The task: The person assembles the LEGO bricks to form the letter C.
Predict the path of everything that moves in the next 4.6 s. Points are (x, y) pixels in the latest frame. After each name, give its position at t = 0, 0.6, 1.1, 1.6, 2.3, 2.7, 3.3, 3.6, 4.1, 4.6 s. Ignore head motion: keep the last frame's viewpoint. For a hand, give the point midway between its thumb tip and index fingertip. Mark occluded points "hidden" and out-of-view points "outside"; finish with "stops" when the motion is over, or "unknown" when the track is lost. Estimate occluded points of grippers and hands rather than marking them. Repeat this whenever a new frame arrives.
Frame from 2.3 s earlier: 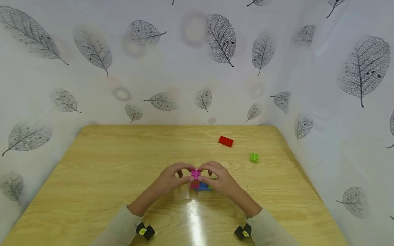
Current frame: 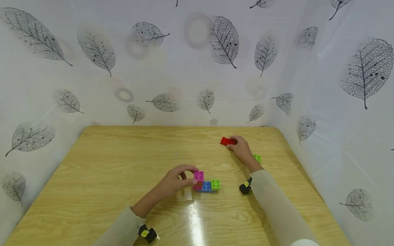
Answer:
long red LEGO brick: (228, 142) (224, 143) (216, 149) (214, 158) (214, 168) (211, 172) (209, 173) stops
right hand: (228, 142) (224, 143) (216, 151) (214, 160) (214, 173) (211, 176) (209, 179) stops

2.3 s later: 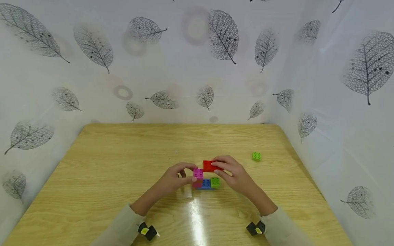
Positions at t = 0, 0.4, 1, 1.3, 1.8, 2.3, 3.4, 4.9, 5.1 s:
right hand: (213, 170) (211, 174) (209, 176) (208, 176) (208, 176) (207, 175) (239, 152) (257, 158) (256, 158)

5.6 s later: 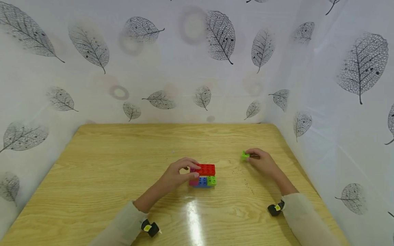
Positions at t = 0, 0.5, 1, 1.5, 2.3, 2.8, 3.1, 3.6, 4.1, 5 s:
long red LEGO brick: (206, 169) (206, 170) (206, 169) (206, 169) (206, 169) (206, 170) (206, 169) (207, 169) (206, 169) (204, 157)
small lime green LEGO brick: (245, 156) (233, 159) (220, 170) (217, 173) (217, 173) (218, 173) (218, 173) (218, 172) (218, 172) (213, 164)
left hand: (199, 173) (199, 174) (200, 173) (199, 175) (200, 175) (201, 175) (200, 175) (202, 174) (195, 173) (193, 163)
right hand: (246, 156) (233, 162) (220, 176) (216, 179) (216, 178) (217, 177) (217, 177) (216, 177) (218, 176) (213, 162)

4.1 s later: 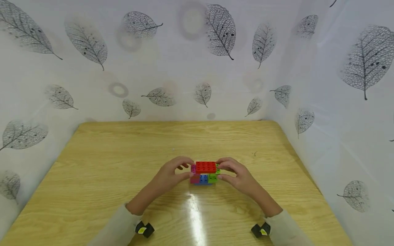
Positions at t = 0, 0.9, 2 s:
pink, blue and green LEGO assembly: (203, 178) (202, 172) (195, 172)
long red LEGO brick: (206, 167) (204, 155) (196, 155)
small lime green LEGO brick: (218, 169) (213, 161) (204, 159)
left hand: (195, 170) (193, 161) (187, 156)
right hand: (218, 174) (214, 160) (205, 157)

